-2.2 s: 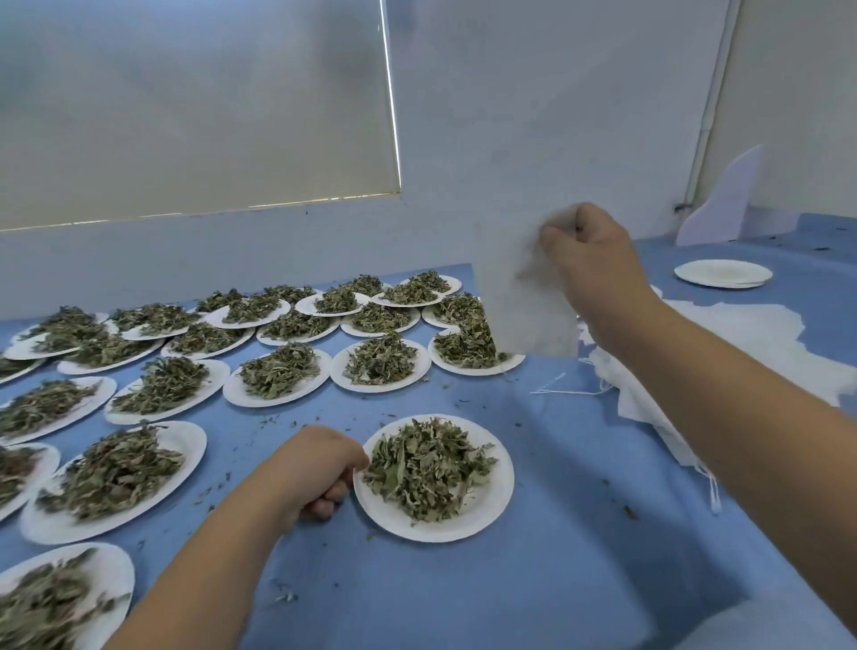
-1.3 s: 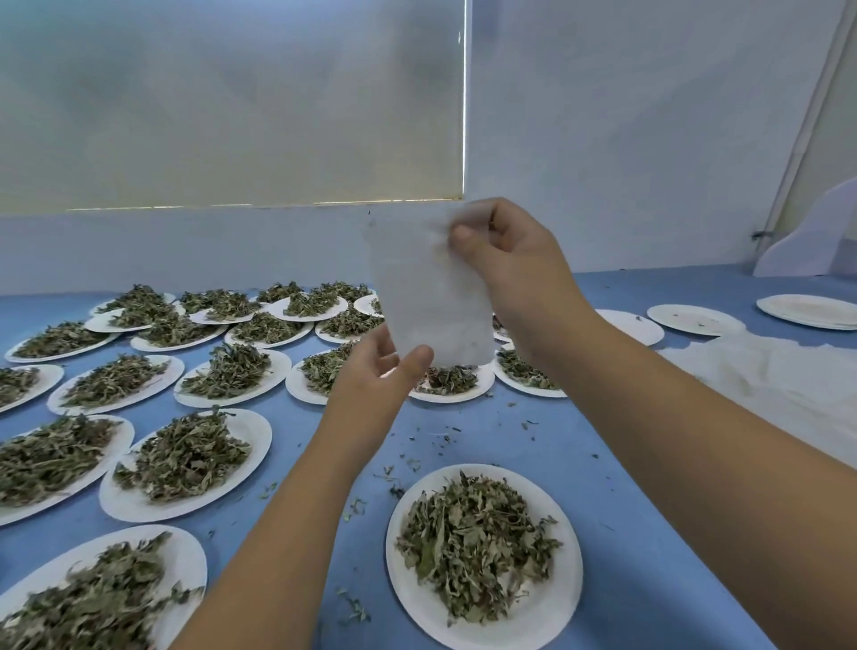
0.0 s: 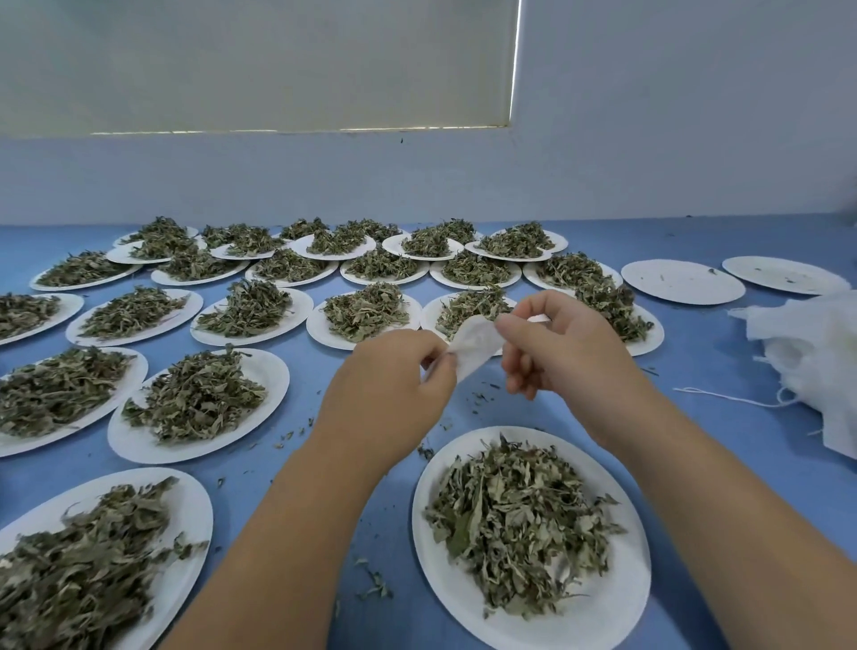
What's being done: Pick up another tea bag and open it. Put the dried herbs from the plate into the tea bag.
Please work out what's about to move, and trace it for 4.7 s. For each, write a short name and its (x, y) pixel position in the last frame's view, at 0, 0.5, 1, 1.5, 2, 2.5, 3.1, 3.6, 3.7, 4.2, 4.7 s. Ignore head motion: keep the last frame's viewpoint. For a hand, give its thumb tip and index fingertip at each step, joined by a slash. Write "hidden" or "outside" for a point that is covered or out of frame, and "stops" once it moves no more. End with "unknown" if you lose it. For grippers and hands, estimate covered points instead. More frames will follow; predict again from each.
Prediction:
white tea bag: (474, 343) (471, 353) (471, 350) (474, 372) (437, 366) (457, 383) (465, 382) (482, 393) (486, 396) (489, 406) (492, 407)
bunch of dried herbs: hidden hidden hidden hidden hidden (534, 477) (532, 451) (549, 420) (539, 418) (528, 408) (525, 409)
left hand: (450, 350)/(443, 378) (470, 353)/(455, 371) (447, 365)/(454, 362) (449, 360)/(466, 349) (400, 340)/(422, 350) (426, 353)/(428, 374) (440, 349)/(435, 375) (460, 361)/(455, 387) (465, 365)/(461, 390) (466, 371)/(466, 396) (487, 379)/(485, 402)
right hand: (494, 321)/(502, 324) (487, 354)/(484, 342) (489, 362)/(484, 343) (490, 379)/(480, 359) (547, 524)/(479, 433) (511, 509)/(484, 475) (520, 471)/(512, 461) (547, 439)/(532, 428) (531, 435)/(527, 425) (516, 410)/(522, 414) (511, 420)/(508, 421)

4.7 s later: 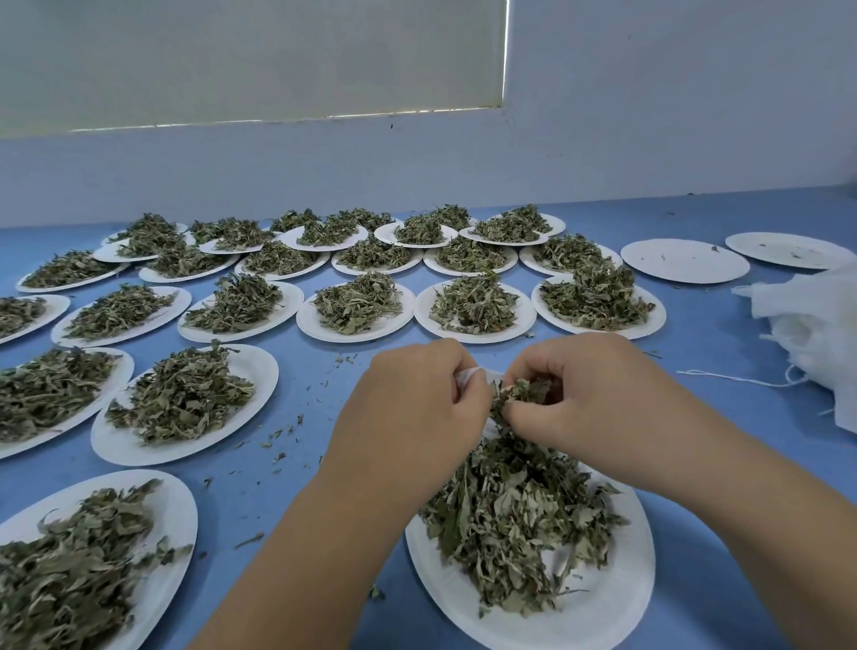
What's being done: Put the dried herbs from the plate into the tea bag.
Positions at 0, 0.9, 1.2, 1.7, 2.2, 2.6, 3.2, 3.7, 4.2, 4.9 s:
white tea bag: (485, 395) (480, 404) (466, 366) (464, 369) (476, 378) (480, 380) (484, 388) (477, 383) (473, 363) (465, 359)
bunch of dried herbs: (520, 397) (491, 380) (482, 375) (481, 366) (487, 373) (487, 383) hidden hidden hidden hidden
left hand: (479, 366)/(478, 391) (466, 360)/(476, 384) (439, 340)/(445, 371) (439, 338)/(445, 371) (458, 345)/(462, 376) (466, 345)/(475, 372) (473, 346)/(490, 371) (464, 341)/(482, 358) (453, 335)/(477, 343) (430, 332)/(457, 338)
right hand: (505, 408)/(501, 409) (476, 392)/(482, 399) (486, 371)/(503, 324) (480, 388)/(495, 358) (480, 372)/(480, 366) (477, 377)/(476, 360) (476, 377)/(463, 378) (456, 410)/(437, 387) (460, 416)/(448, 381) (490, 558)/(474, 504)

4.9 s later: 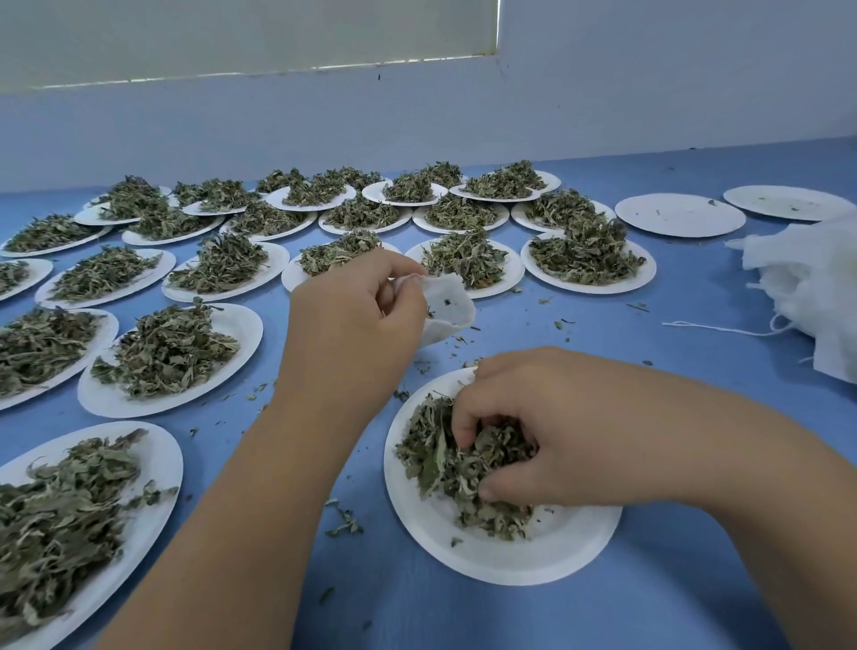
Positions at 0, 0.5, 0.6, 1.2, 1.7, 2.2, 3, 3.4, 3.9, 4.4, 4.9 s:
white tea bag: (443, 307) (449, 313) (452, 315) (465, 332) (469, 332) (469, 333) (466, 325) (462, 323) (458, 309) (452, 301) (468, 321)
bunch of dried herbs: (498, 448) (508, 415) (508, 397) (508, 317) (493, 315) (490, 321) (471, 326) (465, 323) (462, 302) (459, 290) (470, 305)
left hand: (408, 280)/(434, 285) (411, 288)/(441, 289) (416, 290)/(443, 292) (443, 301)/(467, 308) (451, 302)/(477, 304) (453, 302)/(478, 304) (451, 297)/(474, 305) (451, 294)/(478, 301) (433, 279)/(452, 286) (431, 275)/(450, 280) (458, 284)/(485, 292)
right hand: (463, 493)/(450, 445) (485, 439)/(472, 429) (488, 418)/(477, 409) (482, 324)/(470, 317) (454, 344)/(470, 303) (470, 330)/(478, 306) (479, 314)/(447, 284) (470, 311)/(443, 274) (488, 264)/(491, 233) (475, 305)/(483, 268) (469, 315)/(463, 303)

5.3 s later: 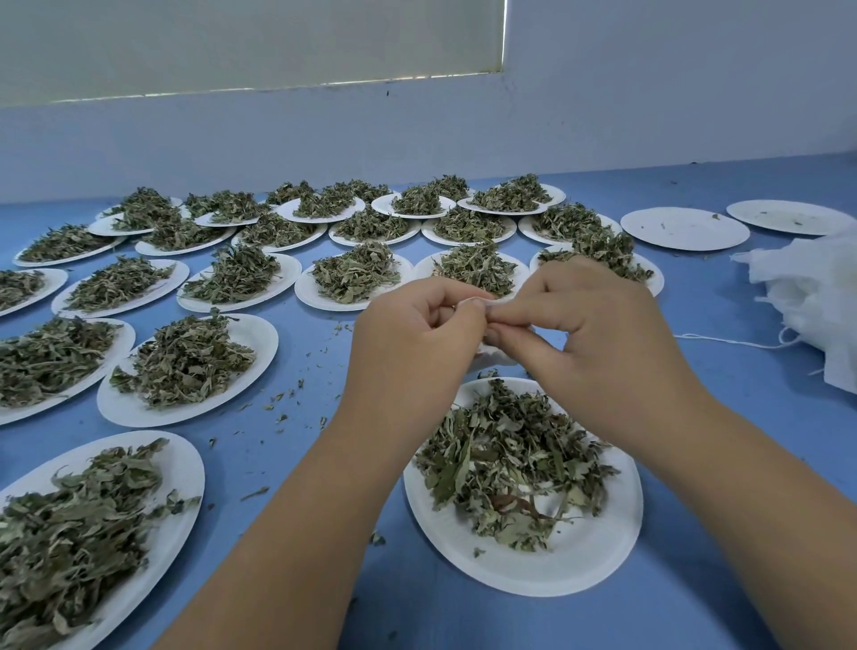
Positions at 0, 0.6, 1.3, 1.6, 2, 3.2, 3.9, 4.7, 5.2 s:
white tea bag: (487, 338) (475, 331) (450, 305) (441, 305) (443, 310) (452, 322) (478, 347) (486, 363) (487, 364)
bunch of dried herbs: hidden hidden (461, 461) (461, 461) (479, 470) (490, 395) (517, 347) (504, 340) (498, 339)
left hand: (479, 300)/(506, 309) (461, 297)/(487, 304) (420, 272)/(442, 277) (414, 274)/(435, 282) (418, 277)/(439, 288) (425, 288)/(448, 297) (459, 319)/(479, 330) (470, 326)/(493, 337) (476, 320)/(497, 334)
right hand: (486, 325)/(472, 320) (509, 343)/(475, 344) (463, 407)/(449, 400) (444, 536)/(395, 427) (450, 499)/(411, 448) (466, 404)/(456, 384) (489, 351)/(476, 345) (480, 356)/(485, 332) (483, 341)/(492, 333)

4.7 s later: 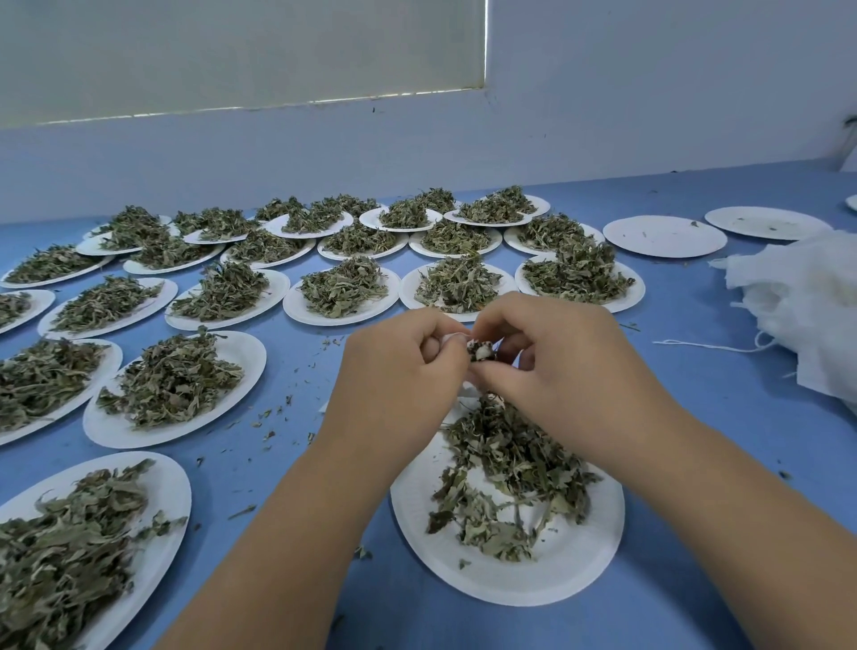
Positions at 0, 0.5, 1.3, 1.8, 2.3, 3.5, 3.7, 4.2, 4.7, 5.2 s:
white tea bag: (469, 375) (470, 376) (466, 351) (450, 340) (467, 357) (494, 364) (474, 350) (462, 344) (459, 342) (442, 332)
bunch of dried herbs: (483, 352) (477, 352) (473, 354) (457, 333) (471, 340) (465, 346) (465, 346) (455, 340) (453, 338) (434, 330)
left hand: (453, 338)/(475, 349) (459, 333)/(478, 346) (438, 324)/(465, 330) (424, 307)/(446, 309) (455, 322)/(481, 329) (476, 332)/(506, 335) (447, 313)/(474, 316) (432, 302)/(456, 305) (428, 299)/(453, 306) (408, 293)/(432, 299)
right hand: (462, 369)/(467, 345) (465, 353)/(473, 346) (482, 322)/(464, 316) (460, 360)/(475, 316) (465, 353)/(472, 343) (468, 343)/(485, 349) (467, 357)/(479, 345) (459, 471)/(433, 406) (462, 447)/(441, 435) (470, 410)/(460, 404)

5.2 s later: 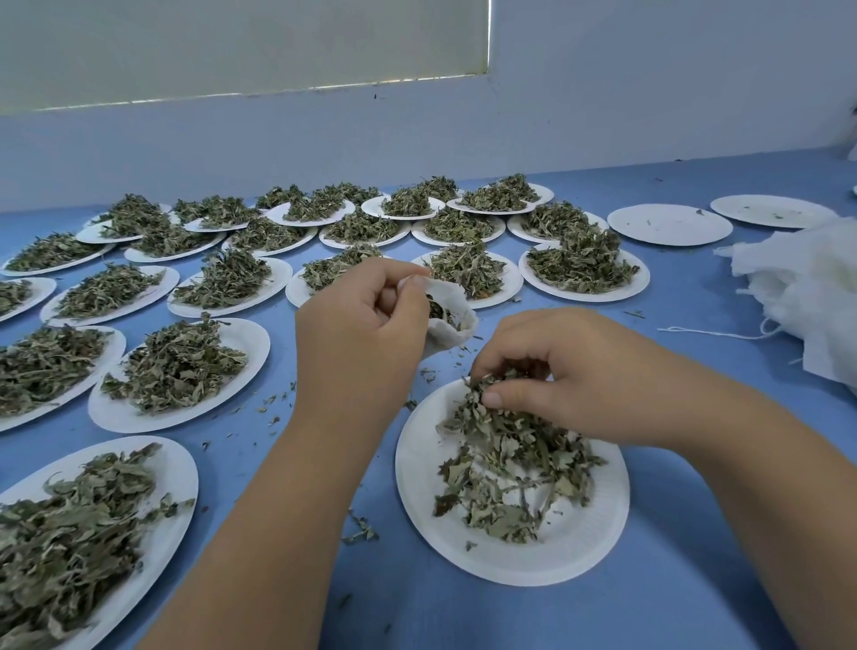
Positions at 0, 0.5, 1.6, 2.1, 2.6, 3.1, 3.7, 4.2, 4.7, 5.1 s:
white tea bag: (449, 316) (459, 330) (479, 361) (479, 363) (484, 362) (476, 351) (480, 360) (482, 354) (465, 331) (470, 340)
bunch of dried herbs: (503, 398) (510, 346) (499, 353) (495, 355) (504, 367) (493, 358) (492, 349) (496, 351) (470, 320) (477, 325)
left hand: (414, 277)/(438, 282) (436, 295)/(459, 305) (466, 320)/(489, 332) (465, 320)/(490, 329) (472, 321)/(497, 332) (457, 310)/(481, 318) (467, 317)/(493, 324) (459, 312)/(485, 323) (437, 292)/(461, 303) (451, 299)/(473, 308)
right hand: (476, 394)/(466, 388) (498, 329)/(495, 321) (476, 353)/(481, 325) (493, 341)/(489, 329) (478, 340)/(502, 333) (473, 339)/(462, 333) (475, 354)/(483, 329) (482, 318)/(503, 324) (478, 366)/(486, 317) (480, 345)/(490, 331)

